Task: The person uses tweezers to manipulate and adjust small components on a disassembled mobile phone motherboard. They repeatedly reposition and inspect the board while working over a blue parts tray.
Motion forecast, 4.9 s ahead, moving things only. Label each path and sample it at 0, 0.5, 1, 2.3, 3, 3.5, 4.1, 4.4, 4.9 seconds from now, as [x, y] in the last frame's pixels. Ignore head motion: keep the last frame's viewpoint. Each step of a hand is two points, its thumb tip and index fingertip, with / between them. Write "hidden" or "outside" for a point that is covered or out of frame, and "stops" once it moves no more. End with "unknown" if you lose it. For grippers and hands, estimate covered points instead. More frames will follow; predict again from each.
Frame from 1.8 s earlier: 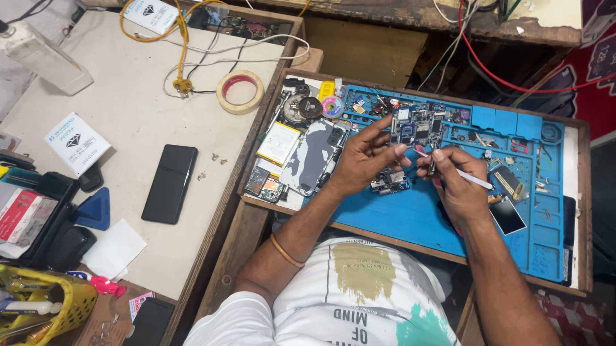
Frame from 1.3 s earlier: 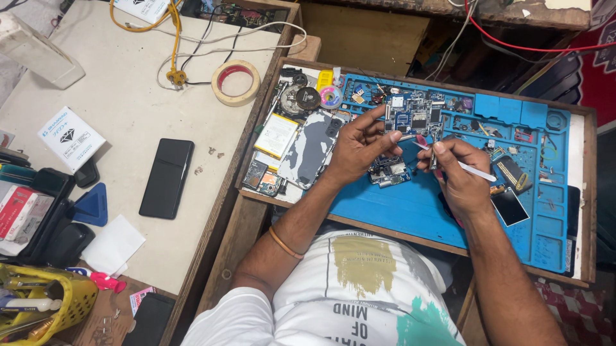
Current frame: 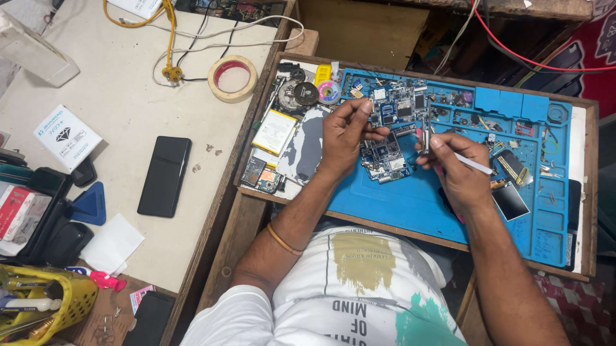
blue circuit board: [399, 105] [400, 107] [403, 113] [407, 120] [402, 112] [404, 113] [398, 124] [393, 125] [392, 120]
silver tweezers: [469, 162] [447, 171] [461, 168] [468, 171] [450, 171] [455, 173] [467, 177] [462, 177] [456, 178]
left hand: [366, 107]/[376, 106] [373, 112]/[381, 114] [374, 113]/[382, 115] [375, 112]/[385, 115] [373, 112]/[381, 113] [375, 113]/[388, 110] [371, 113]/[372, 128] stops
right hand: [433, 141]/[422, 142] [425, 143]/[430, 138] [438, 141]/[439, 137] [442, 137]/[435, 134] [420, 144]/[423, 145] [422, 144]/[421, 148] [418, 159]/[416, 166] [414, 162]/[412, 168] [412, 159]/[410, 166]

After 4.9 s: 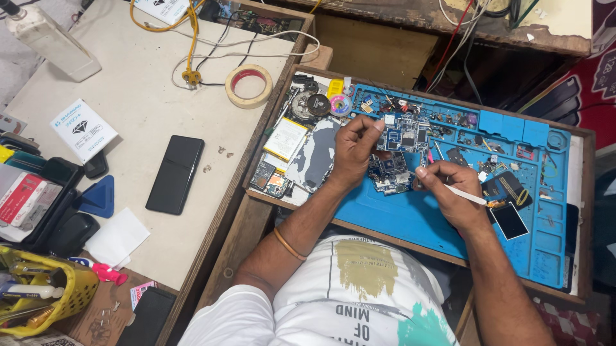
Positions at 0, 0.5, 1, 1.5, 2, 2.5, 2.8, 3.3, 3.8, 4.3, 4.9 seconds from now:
blue circuit board: [402, 134] [402, 136] [400, 136] [402, 134] [402, 133] [399, 139] [396, 142] [389, 140] [389, 140] [391, 138] [396, 143]
left hand: [379, 125]/[379, 138] [382, 127]/[384, 98] [381, 124]/[392, 111] [380, 121]/[391, 105] [386, 125]/[394, 107] [388, 128]/[405, 110] [382, 131]/[407, 112] [373, 127]/[406, 112] [373, 131]/[405, 110] [372, 126]/[403, 106] [381, 133]/[411, 112]
right hand: [420, 172]/[417, 179] [418, 175]/[414, 183] [418, 174]/[413, 183] [420, 171]/[413, 180] [421, 168]/[413, 177] [417, 176]/[410, 187] [417, 180]/[409, 191] [410, 184]/[405, 193] [411, 179]/[405, 186] [417, 175]/[411, 182] [414, 175]/[411, 180]

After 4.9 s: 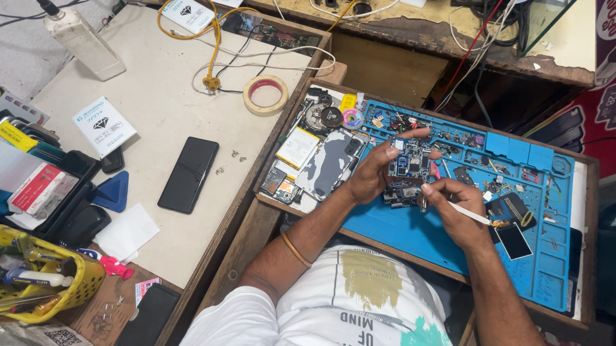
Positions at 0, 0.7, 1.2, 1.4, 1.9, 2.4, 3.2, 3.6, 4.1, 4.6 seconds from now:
blue circuit board: [410, 159] [423, 149] [425, 148] [424, 148] [426, 148] [420, 149] [416, 150] [411, 150] stops
silver tweezers: [467, 212] [479, 208] [481, 208] [481, 208] [482, 209] [474, 208] [467, 207] [461, 208] [458, 211] [456, 210]
left hand: [396, 148]/[426, 130] [401, 140]/[418, 123] [402, 142]/[413, 123] [399, 140]/[409, 124] [399, 139]/[413, 122] [399, 138]/[409, 125] [393, 133]/[406, 129] [391, 133]/[404, 129] [392, 135]/[402, 129] [385, 133]/[400, 128]
right hand: [425, 191]/[421, 196] [439, 182]/[434, 187] [441, 181]/[437, 185] [441, 180]/[438, 185] [443, 179]/[438, 184] [437, 180]/[431, 188] [430, 185]/[424, 188] [427, 185]/[422, 191] [425, 185]/[419, 193] [422, 183]/[420, 190]

